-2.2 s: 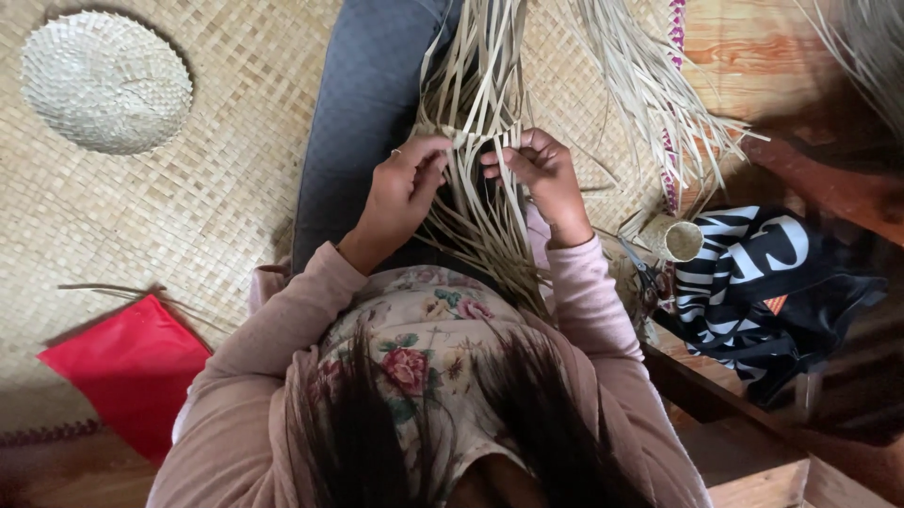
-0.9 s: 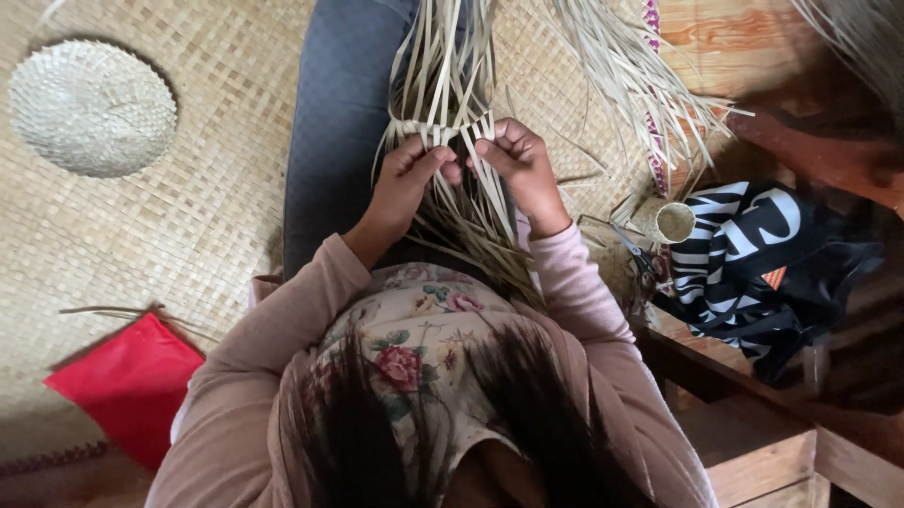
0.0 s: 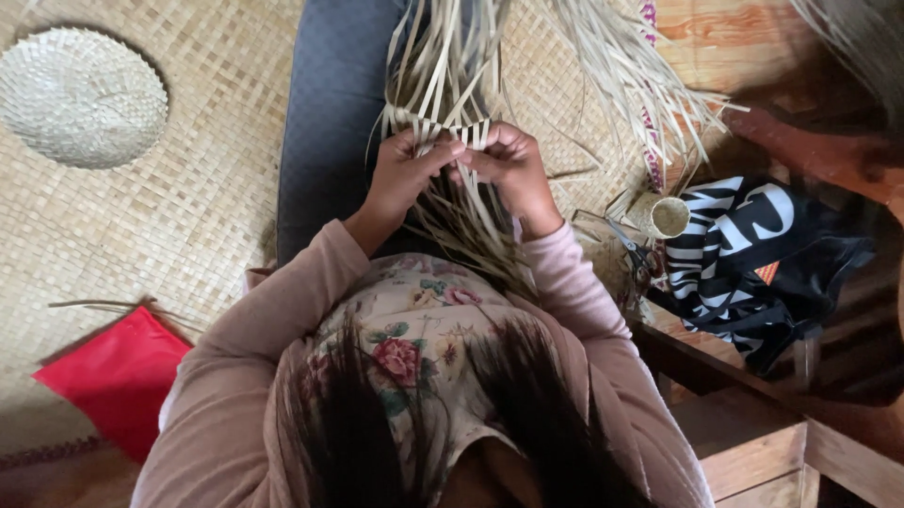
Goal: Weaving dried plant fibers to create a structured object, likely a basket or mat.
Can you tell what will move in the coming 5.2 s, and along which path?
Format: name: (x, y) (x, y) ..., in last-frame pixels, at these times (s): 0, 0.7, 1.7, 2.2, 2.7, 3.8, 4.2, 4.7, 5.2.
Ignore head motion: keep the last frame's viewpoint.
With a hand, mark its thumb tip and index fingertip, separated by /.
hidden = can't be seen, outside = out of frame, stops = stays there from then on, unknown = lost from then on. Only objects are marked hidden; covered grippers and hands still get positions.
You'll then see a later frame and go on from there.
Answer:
partly woven piece of dried plant strips: (444, 130) (447, 120) (447, 118) (446, 115) (446, 110) (450, 108) (454, 110) (445, 108) (449, 115)
left hand: (465, 145)/(461, 141) (450, 132)/(449, 137) (433, 131)/(438, 125) (403, 144)/(417, 133) (412, 134)/(420, 125) (446, 103)/(441, 97) (458, 118)/(449, 99) (452, 5)/outside (406, 110)/(405, 91)
right hand: (453, 150)/(470, 148) (476, 129)/(472, 136) (472, 129)/(475, 131) (471, 122)/(472, 126) (481, 119)/(480, 123) (472, 127)/(472, 132) (465, 132)/(465, 137) (471, 122)/(471, 129) (470, 125)/(469, 133)

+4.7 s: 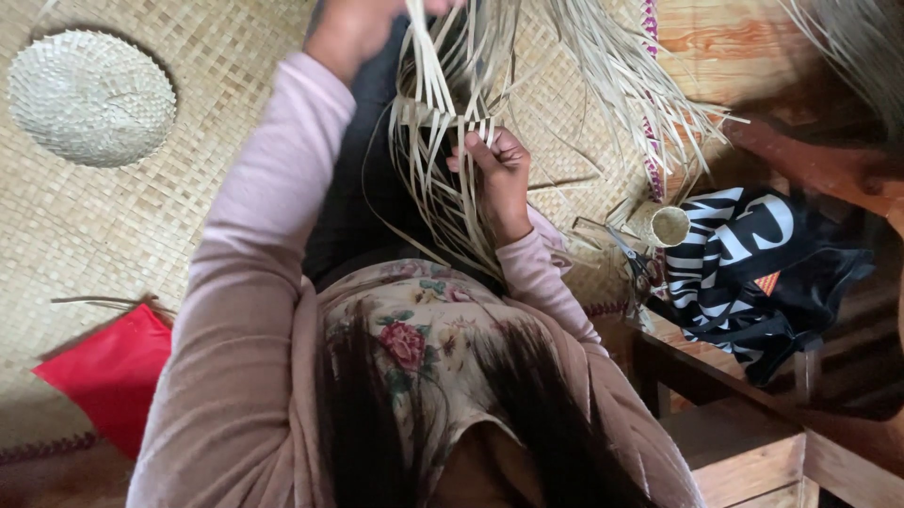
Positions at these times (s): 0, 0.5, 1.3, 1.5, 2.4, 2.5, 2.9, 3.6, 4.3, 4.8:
partly woven piece of dried plant strips: (449, 120) (453, 127) (452, 124) (456, 127) (450, 132) (449, 131) (451, 123) (447, 127) (446, 135) (442, 145)
left hand: (457, 25)/(456, 15) (413, 120)/(412, 101) (433, 124)/(435, 129) (439, 134)/(442, 141) (432, 140)/(441, 149) (434, 139)/(443, 146) (436, 139)/(450, 136) (437, 144)/(446, 139) (410, 60)/(418, 45) (403, 107)/(412, 86)
right hand: (473, 134)/(473, 141) (472, 137)/(471, 144) (472, 140)/(472, 146) (474, 141)/(475, 147) (468, 145)/(470, 139) (469, 143)/(471, 139) (470, 128)/(498, 98) (460, 125)/(456, 119) (454, 151)/(458, 143) (454, 153)/(458, 145)

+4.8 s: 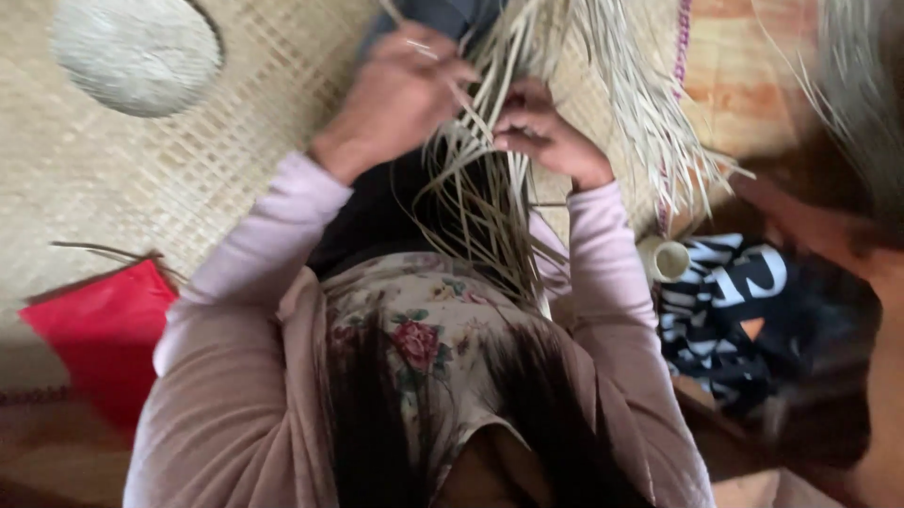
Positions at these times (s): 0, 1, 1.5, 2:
partly woven piece of dried plant strips: (484, 138) (490, 134) (496, 136) (514, 125)
left hand: (455, 95)/(469, 75) (474, 128)/(468, 119) (481, 127)/(476, 124) (488, 113)/(486, 112)
right hand: (493, 148)/(497, 141) (497, 151)/(505, 137) (512, 122)/(527, 133) unknown

